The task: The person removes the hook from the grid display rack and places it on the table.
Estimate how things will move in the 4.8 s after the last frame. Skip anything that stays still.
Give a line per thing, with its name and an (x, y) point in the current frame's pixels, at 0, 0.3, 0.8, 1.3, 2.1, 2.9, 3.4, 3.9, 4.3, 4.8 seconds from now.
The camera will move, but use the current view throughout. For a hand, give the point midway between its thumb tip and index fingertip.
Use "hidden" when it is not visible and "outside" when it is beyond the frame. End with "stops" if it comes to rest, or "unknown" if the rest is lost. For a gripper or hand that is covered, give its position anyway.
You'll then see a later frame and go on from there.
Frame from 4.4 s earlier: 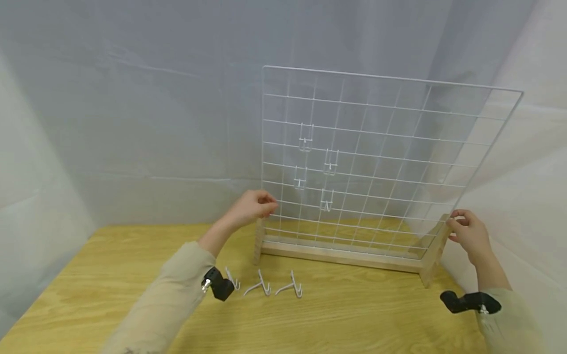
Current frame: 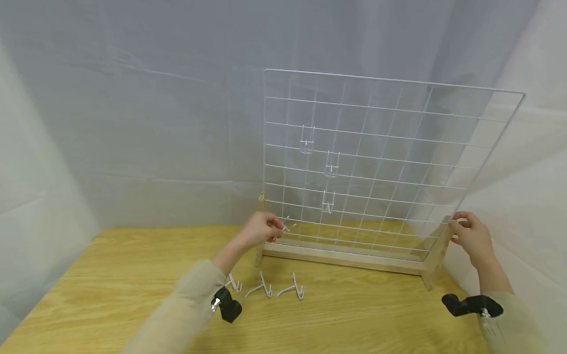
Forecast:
white metal hook: (288, 225) (291, 234) (296, 245) (310, 261) (322, 286) (324, 310) (321, 313) stops
left hand: (275, 231) (279, 238) (284, 249) (296, 261) (307, 285) (309, 305) (306, 310) (302, 307) (297, 294) (295, 275)

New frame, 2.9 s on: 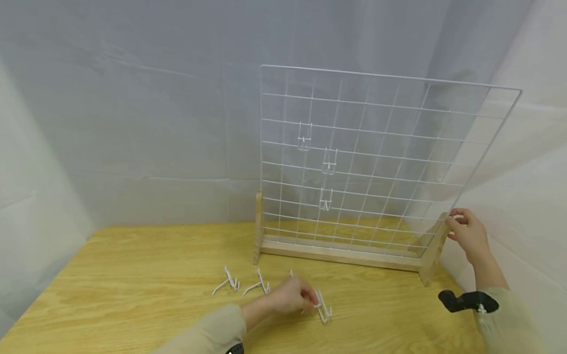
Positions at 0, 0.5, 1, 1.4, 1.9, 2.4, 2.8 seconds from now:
left hand: (307, 303) (304, 308) (300, 304) (295, 291) (293, 273) (295, 251) (300, 230)

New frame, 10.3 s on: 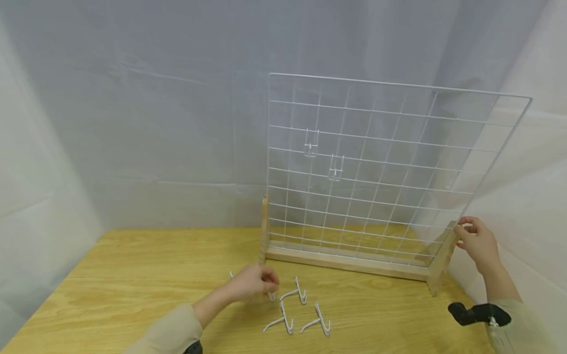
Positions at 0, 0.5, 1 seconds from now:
left hand: (271, 284) (278, 254) (286, 232)

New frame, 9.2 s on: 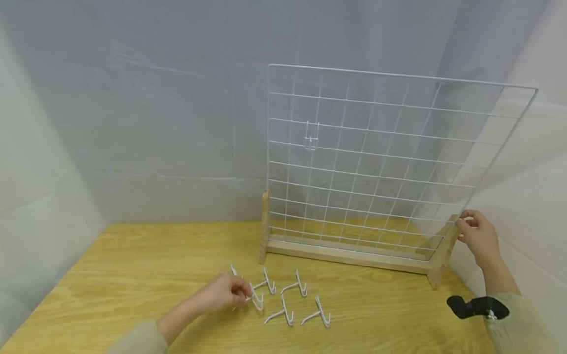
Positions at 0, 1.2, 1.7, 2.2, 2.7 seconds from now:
white metal hook: (256, 299) (250, 310) stops
left hand: (242, 296) (238, 307) (236, 302) (237, 281) (237, 253)

